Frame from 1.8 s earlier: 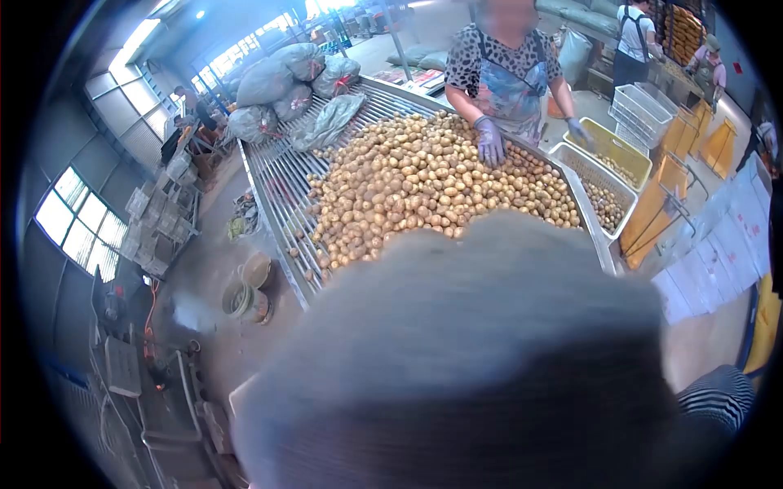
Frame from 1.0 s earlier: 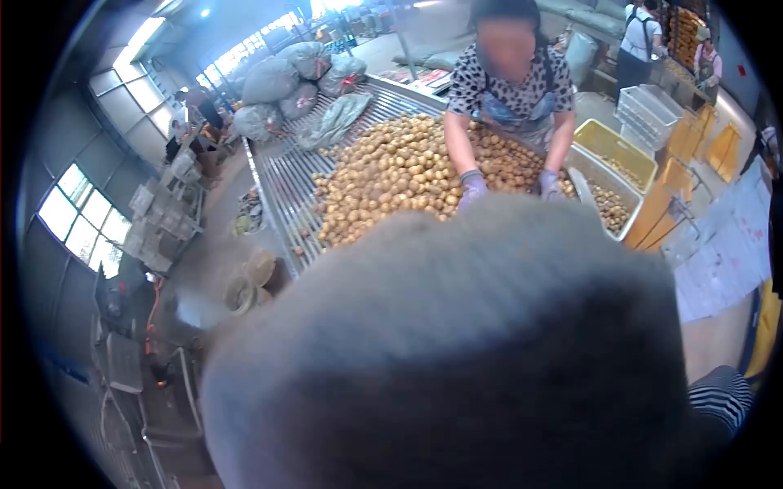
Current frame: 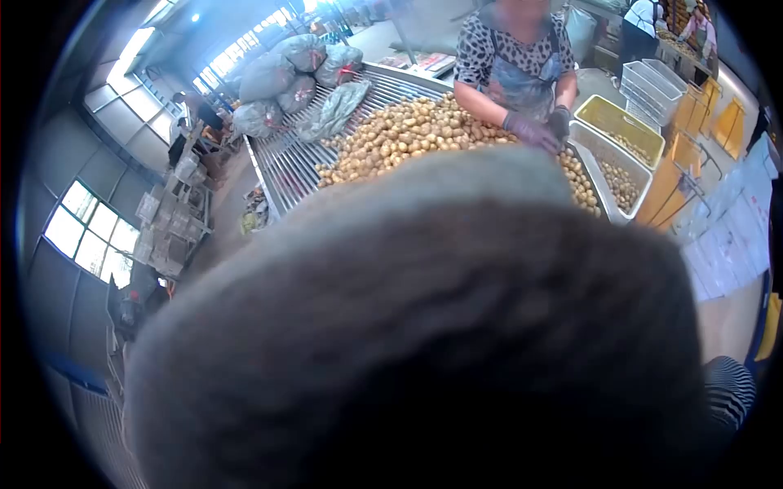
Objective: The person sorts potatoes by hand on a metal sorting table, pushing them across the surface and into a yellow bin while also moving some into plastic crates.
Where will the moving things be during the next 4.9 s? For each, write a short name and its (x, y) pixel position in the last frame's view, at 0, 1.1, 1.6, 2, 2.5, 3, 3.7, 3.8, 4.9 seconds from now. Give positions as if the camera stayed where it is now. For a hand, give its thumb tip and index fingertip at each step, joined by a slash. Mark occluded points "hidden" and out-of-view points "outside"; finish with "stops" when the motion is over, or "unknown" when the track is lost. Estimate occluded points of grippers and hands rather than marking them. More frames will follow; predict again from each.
loose batch of small potatoes: hidden (522, 349) (559, 321) (563, 319) (556, 320) (547, 324) (535, 330) (535, 332) (541, 331)
left hand: (452, 358)/(451, 352) (453, 363)/(451, 354) (547, 376)/(552, 342) (509, 335)/(521, 309) (541, 383)/(554, 363) (527, 377)/(523, 349) (496, 332)/(498, 312) (493, 348)/(497, 329) (488, 306)/(489, 287)
right hand: (365, 328)/(343, 297) (519, 293)/(525, 273) (611, 300)/(611, 299) (562, 370)/(563, 350) (565, 313)/(568, 294) (585, 284)/(588, 274) (564, 329)/(573, 305) (573, 342)/(577, 317) (574, 354)/(568, 336)

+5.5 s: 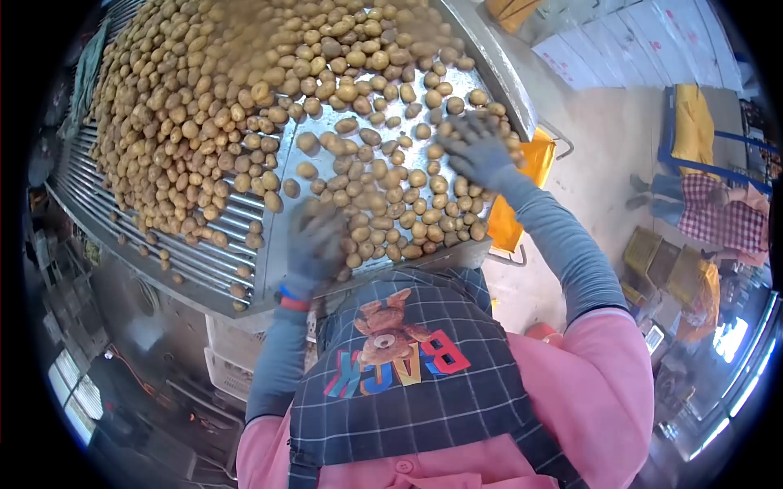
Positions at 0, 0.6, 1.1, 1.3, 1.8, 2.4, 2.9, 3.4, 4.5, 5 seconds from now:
loose batch of small potatoes: (398, 196) (388, 167) (395, 151) (410, 116) (414, 168) (394, 180) (437, 129) (414, 171) (417, 169) (386, 162)
handful of yellow-brown potatoes: hidden hidden hidden hidden hidden hidden hidden hidden (371, 178) (307, 269)
left hand: (334, 235)/(339, 215) (401, 248)/(395, 211) (373, 231)/(357, 180) (401, 208)/(404, 183) (313, 197)/(298, 169) (332, 283)/(299, 249) (367, 199)/(373, 177) (377, 219)/(368, 181) (379, 183)/(376, 169) (303, 253)/(312, 234)
right hand: (445, 162)/(432, 140) (413, 170)/(418, 146) (450, 78)/(454, 69) (358, 67)/(373, 43) (436, 198)/(427, 169) (456, 237)/(446, 222) (333, 123)/(337, 93) (447, 129)/(443, 122) (511, 157)/(507, 150) (403, 200)/(400, 184)

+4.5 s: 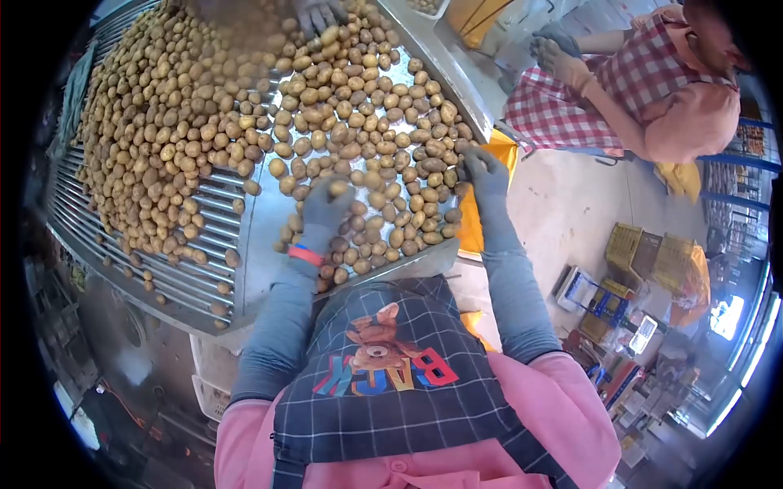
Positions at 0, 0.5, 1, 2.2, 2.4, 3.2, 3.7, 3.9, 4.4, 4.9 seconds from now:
loose batch of small potatoes: (379, 177) (350, 172) (340, 168) (339, 188) (351, 165) (371, 189) (316, 194) (361, 189) (380, 163) (372, 177)
handful of yellow-brown potatoes: (338, 188) (282, 278) (305, 264) hidden hidden hidden hidden hidden hidden hidden
left hand: (344, 193)/(342, 180) (277, 262)/(285, 245) (321, 258)/(319, 239) (308, 280)/(286, 246) (361, 253)/(359, 216) (313, 216)/(316, 200) (236, 373)/(229, 370) (251, 357)/(228, 361) (370, 263)/(374, 219) (248, 184)/(223, 163)
right hand: (467, 156)/(464, 151) (368, 207)/(365, 192) (365, 216)/(355, 202) (401, 245)/(384, 237) (422, 179)/(417, 165) (404, 135)/(409, 129) (344, 215)/(338, 198) (310, 274)/(303, 257) (422, 184)/(413, 171) (413, 220)/(395, 210)

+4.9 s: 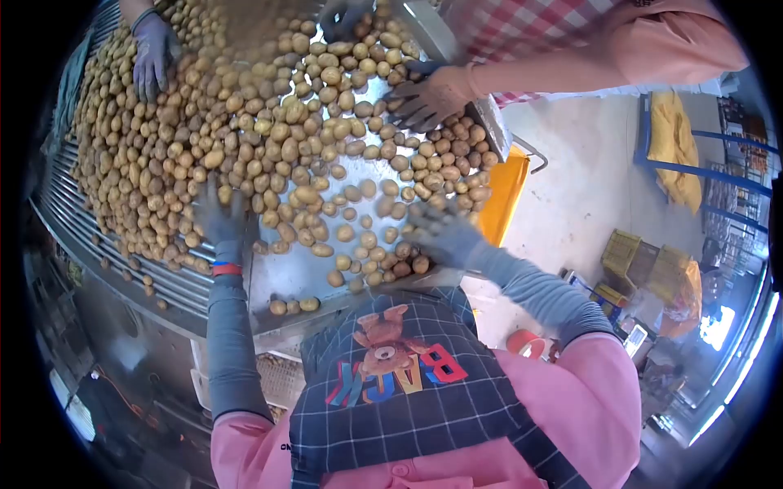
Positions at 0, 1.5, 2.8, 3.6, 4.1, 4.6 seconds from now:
loose batch of small potatoes: (385, 196) (404, 180) (374, 209) (376, 185) (394, 143) (371, 158)
small yellowish potato: hidden hidden (397, 148) (314, 210) (264, 254) hidden
left hand: (252, 197)/(226, 174) (241, 150)/(223, 128) (336, 255)/(319, 227) (300, 288)/(302, 272) (243, 253)/(267, 233) (195, 180)/(182, 184)
right hand: (424, 241)/(407, 230) (285, 208)/(283, 181) (405, 171)/(394, 157) (356, 282)/(347, 278) (325, 212)/(312, 185) (322, 109)/(326, 92)

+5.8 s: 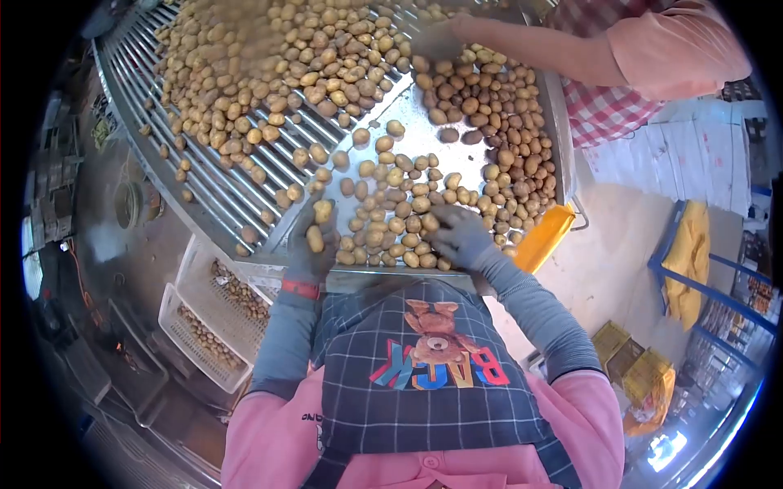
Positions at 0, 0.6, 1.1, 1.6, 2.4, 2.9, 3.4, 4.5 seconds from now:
loose batch of small potatoes: (422, 202) (429, 188) (443, 158) (435, 166) (417, 195) (443, 162) (422, 181) (440, 171)
small yellowish potato: (323, 211) (201, 303) hidden hidden hidden hidden hidden hidden
small oblong potato: (316, 240) (216, 319) hidden hidden hidden hidden hidden hidden
left hand: (313, 215)/(322, 196) (194, 318)/(197, 299) (237, 216)/(213, 210) (221, 127)/(203, 121) (311, 232)/(309, 212) (364, 170)/(366, 158) (324, 246)/(318, 234) (310, 202)/(298, 184)
right hand: (438, 241)/(431, 227) (402, 217)/(404, 205) (320, 253)/(305, 238) (456, 93)/(455, 86) (457, 151)/(458, 122) (377, 143)/(368, 128) (414, 215)/(413, 211) (457, 94)/(455, 80)

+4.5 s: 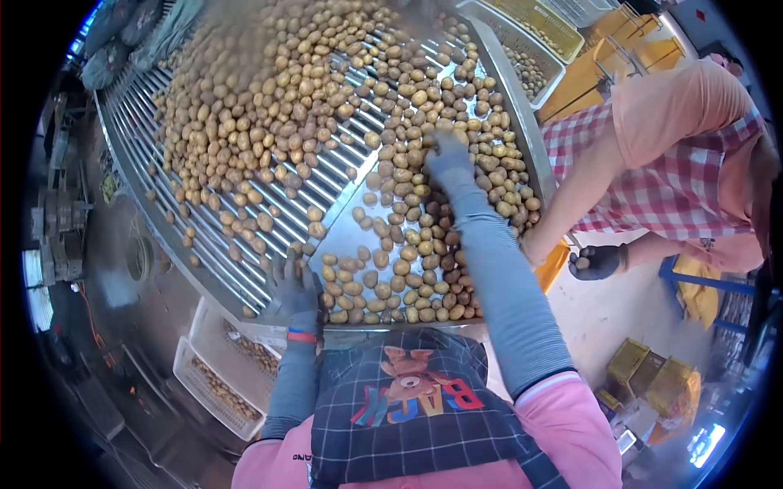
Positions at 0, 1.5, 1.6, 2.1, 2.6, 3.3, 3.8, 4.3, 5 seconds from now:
loose batch of small potatoes: (422, 232) (419, 258) (417, 262) (437, 242) (452, 239) (448, 244) (444, 249) (438, 247) (412, 245)
left hand: (305, 269)/(293, 254) (345, 283)/(343, 256) (338, 303)/(331, 276) (391, 318)/(377, 281) (393, 309)/(392, 264) (319, 179)/(299, 157) (374, 273)/(378, 254) (345, 268)/(358, 253) (240, 344)/(247, 342)
right hand: (430, 154)/(427, 140) (457, 265)/(452, 242) (452, 277)/(448, 254) (409, 309)/(399, 291) (423, 204)/(426, 187) (482, 217)/(481, 206) (448, 246)/(447, 239) (524, 210)/(524, 208) (416, 274)/(410, 260)

